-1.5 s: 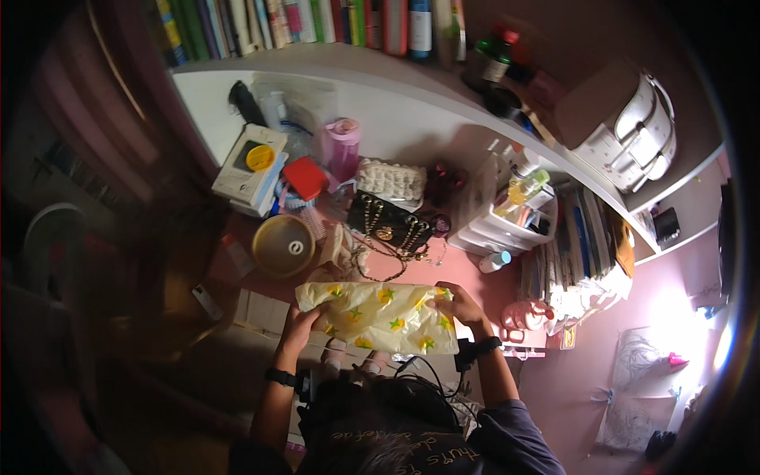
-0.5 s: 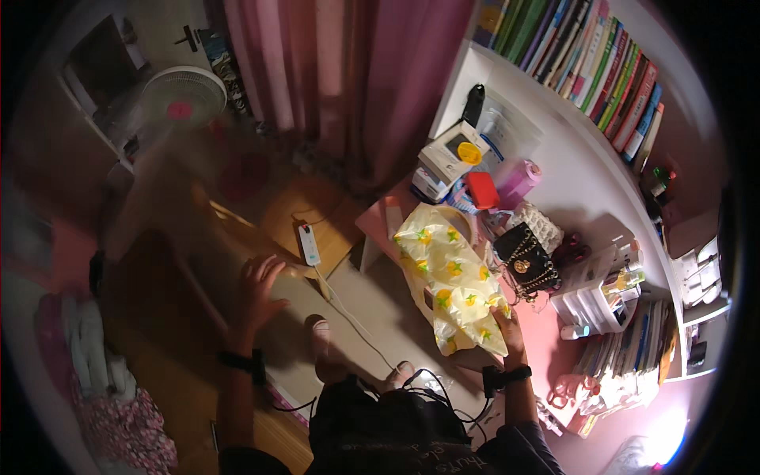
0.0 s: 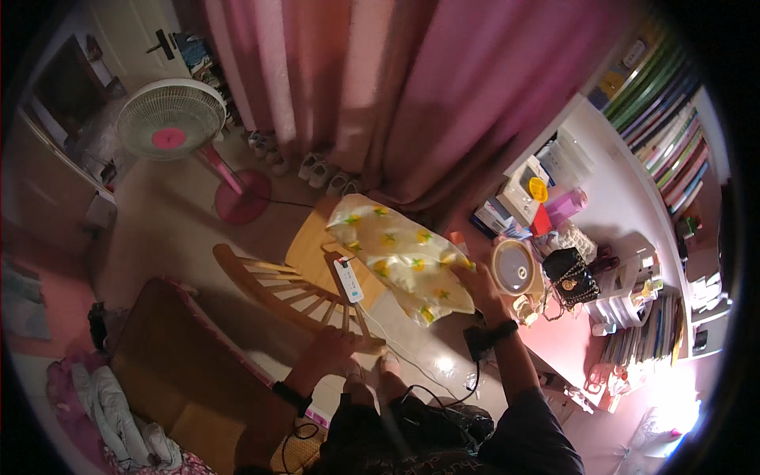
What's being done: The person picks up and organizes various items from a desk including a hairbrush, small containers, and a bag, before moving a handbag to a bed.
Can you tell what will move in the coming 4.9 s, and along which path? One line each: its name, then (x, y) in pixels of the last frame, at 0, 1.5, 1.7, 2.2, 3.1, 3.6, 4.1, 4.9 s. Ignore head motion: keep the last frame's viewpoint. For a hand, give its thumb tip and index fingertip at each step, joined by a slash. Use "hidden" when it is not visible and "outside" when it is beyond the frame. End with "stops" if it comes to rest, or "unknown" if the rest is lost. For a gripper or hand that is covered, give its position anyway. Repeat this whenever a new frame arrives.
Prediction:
yellow patterned plastic bag: (401, 258) (329, 255) (322, 253) (313, 248) (321, 249) stops
round tan lidded bowl: (514, 267) (514, 267) (514, 267) (514, 267) (514, 267) (514, 267) (492, 260) (379, 259)
left hand: (350, 350)/(358, 339) (314, 366)/(322, 359) (317, 370)/(325, 362) (317, 384)/(325, 376) (315, 367)/(315, 350) (453, 341)/(456, 322) (476, 258)/(466, 261) (369, 283)/(364, 278)
right hand: (454, 267)/(449, 264) (327, 265)/(311, 255) (324, 258)/(307, 250) (322, 240)/(309, 237) (541, 411)/(542, 407) (543, 471)/(545, 468) outside (562, 405)/(561, 404)

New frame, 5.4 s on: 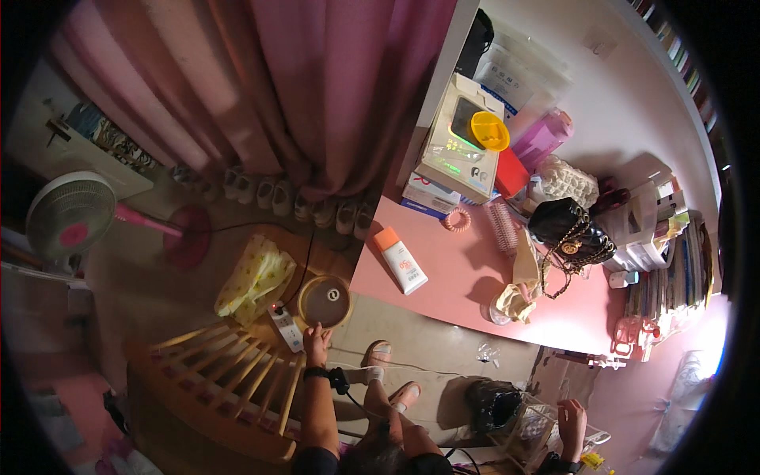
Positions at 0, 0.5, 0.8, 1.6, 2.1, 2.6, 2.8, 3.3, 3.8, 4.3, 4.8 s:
cream fabric hair bow: (518, 292) (518, 292) (518, 292) (518, 282) (555, 304) (462, 272) (466, 284) stops
black quilted handbag with gold chain: (570, 234) (570, 234) (570, 234) (570, 234) (570, 234) (566, 229) (559, 233) (624, 245) (674, 321) (634, 390) outside
left hand: (317, 323)/(319, 321) (302, 315)/(298, 310) (303, 289)/(295, 277) (514, 288)/(518, 260) (525, 322)/(520, 294) (435, 284)/(414, 253) (425, 309)/(401, 278) (403, 314)/(385, 280) (557, 377)/(585, 313) (568, 401)/(560, 398) (527, 458)/(531, 459)
right hand: (563, 407)/(562, 405) (548, 406)/(549, 402) (557, 388)/(556, 382) (509, 313)/(511, 305) (535, 325)/(543, 318) (574, 250)/(599, 224) (581, 248)/(587, 235) (633, 272)/(646, 261) (665, 352)/(685, 347) (635, 434)/(652, 430) outside

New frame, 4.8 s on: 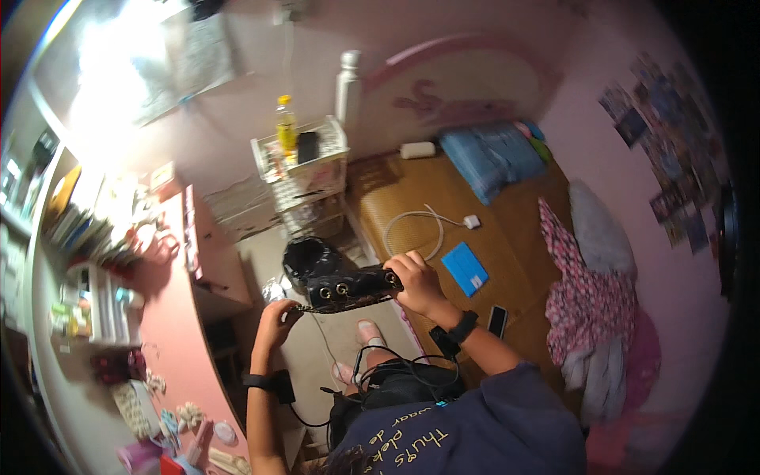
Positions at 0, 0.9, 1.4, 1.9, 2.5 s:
black quilted handbag with gold chain: (351, 289) (457, 310) (457, 301) (465, 284) hidden
left hand: (299, 314)/(297, 307) (435, 303)/(437, 296) (423, 288)/(421, 270) (312, 307)/(303, 294) (269, 474)/(262, 473)
right hand: (398, 281)/(390, 268) (469, 323)/(477, 312) (473, 301)/(479, 297) (463, 258)/(463, 251) (374, 222)/(369, 219)

